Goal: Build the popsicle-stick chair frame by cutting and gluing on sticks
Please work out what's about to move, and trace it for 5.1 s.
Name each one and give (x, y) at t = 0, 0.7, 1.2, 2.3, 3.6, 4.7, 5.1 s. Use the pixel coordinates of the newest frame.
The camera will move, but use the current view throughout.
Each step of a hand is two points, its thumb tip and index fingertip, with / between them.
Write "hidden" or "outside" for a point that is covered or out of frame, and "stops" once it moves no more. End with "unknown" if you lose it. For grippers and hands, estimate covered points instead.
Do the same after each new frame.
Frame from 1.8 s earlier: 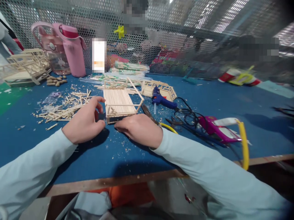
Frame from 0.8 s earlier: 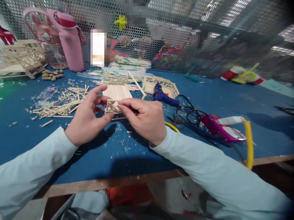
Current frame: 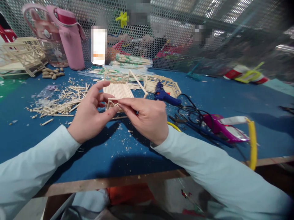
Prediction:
left hand: (120, 107)/(112, 84) (119, 106)/(113, 84) (120, 106)/(113, 85) (121, 107)/(115, 86) (110, 100)/(111, 101) (122, 105)/(114, 82) (121, 105)/(113, 84)
right hand: (122, 105)/(114, 102) (132, 101)/(119, 96) (130, 103)/(118, 94) (120, 100)/(110, 83) (123, 101)/(109, 81) (128, 101)/(110, 82) (127, 99)/(109, 79)

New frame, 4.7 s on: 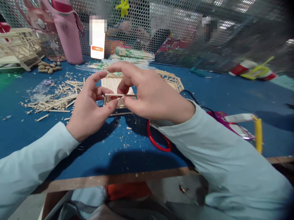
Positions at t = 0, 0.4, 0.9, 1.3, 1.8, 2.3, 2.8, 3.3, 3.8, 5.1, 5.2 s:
blue hot glue gun: (168, 90) (168, 90) (168, 90) (168, 90) (168, 90) (168, 90) (168, 90) (164, 89) (190, 89) (164, 103) (163, 103)
left hand: (120, 101)/(112, 75) (119, 100)/(110, 77) (114, 106)/(109, 79) (118, 106)/(112, 82) (120, 106)/(111, 81) (121, 101)/(112, 79) (118, 100)/(109, 79) stops
right hand: (126, 96)/(107, 75) (126, 94)/(106, 72) (122, 96)/(106, 73) (115, 96)/(105, 70) (115, 96)/(103, 73) (122, 96)/(105, 70) (179, 62)/(175, 48) (165, 97)/(162, 92) (176, 97)/(170, 95) (151, 114)/(151, 104) (151, 114)/(150, 105)

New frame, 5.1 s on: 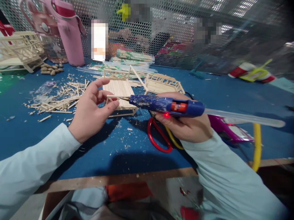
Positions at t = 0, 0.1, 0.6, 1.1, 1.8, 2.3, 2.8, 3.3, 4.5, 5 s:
blue hot glue gun: (164, 105) (164, 105) (175, 102) (163, 102) (172, 101) (159, 108) (153, 109) stops
left hand: (119, 102)/(110, 82) (119, 102)/(110, 82) (119, 102)/(110, 82) (119, 102)/(111, 82) (118, 104)/(110, 82) (96, 92)/(100, 82) (100, 92)/(103, 84) stops
right hand: (152, 115)/(151, 106) (151, 116)/(151, 106) (160, 112)/(157, 104) (151, 111)/(149, 103) (157, 111)/(156, 102) (148, 119)/(146, 107) (144, 121)/(144, 108) (145, 120)/(144, 109) (145, 119)/(143, 107) (144, 119)/(142, 107)

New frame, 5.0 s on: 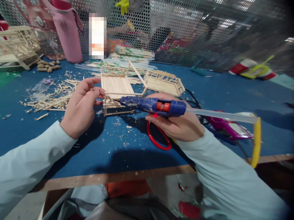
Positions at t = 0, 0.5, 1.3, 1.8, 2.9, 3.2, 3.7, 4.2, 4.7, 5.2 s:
blue hot glue gun: (152, 105) (202, 69) (161, 93) stops
short wooden stick: (115, 99) (115, 99) (115, 99) (120, 106) (119, 105) (119, 103) stops
left hand: (98, 91)/(101, 81) (101, 92)/(100, 82) (107, 99)/(102, 89) (110, 102)/(108, 92) stops
right hand: (143, 116)/(141, 104) (166, 94)/(166, 83) (129, 107)/(124, 108) (124, 106)/(121, 107) (118, 103)/(117, 104) (118, 99)/(116, 99) (114, 100)/(115, 102) stops

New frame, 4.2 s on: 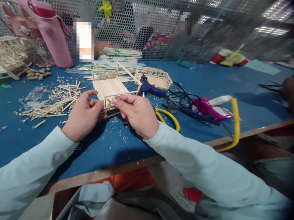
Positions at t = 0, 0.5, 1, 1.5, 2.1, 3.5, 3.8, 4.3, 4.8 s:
left hand: (104, 101)/(101, 93) (105, 101)/(101, 93) (106, 101)/(102, 93) (99, 95)/(105, 88) (104, 100)/(107, 93) (116, 107)/(107, 83) (120, 103)/(107, 80) (120, 100)/(106, 79) (113, 109)/(107, 82)
right hand: (109, 99)/(111, 103) (109, 97)/(112, 102) (107, 99)/(112, 102) (125, 96)/(130, 112) (154, 49)/(139, 69) (132, 95)/(129, 92) (126, 99)/(120, 96) (123, 98)/(117, 96) (128, 98)/(120, 93)

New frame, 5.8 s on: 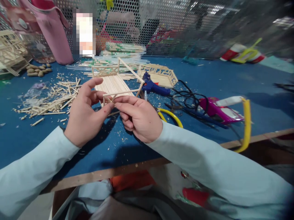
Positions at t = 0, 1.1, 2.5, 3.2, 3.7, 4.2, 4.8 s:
blue hot glue gun: (153, 87) (153, 87) (153, 87) (153, 81) (153, 79) (158, 80) (158, 80)
left hand: (115, 103)/(106, 82) (106, 110)/(97, 75) (68, 78)/(74, 82) (74, 88)/(84, 93) (104, 109)/(99, 103) (100, 104)/(97, 99) (39, 86)/(45, 90)
right hand: (114, 103)/(115, 102) (109, 95)/(115, 100) (179, 51)/(163, 65) unknown

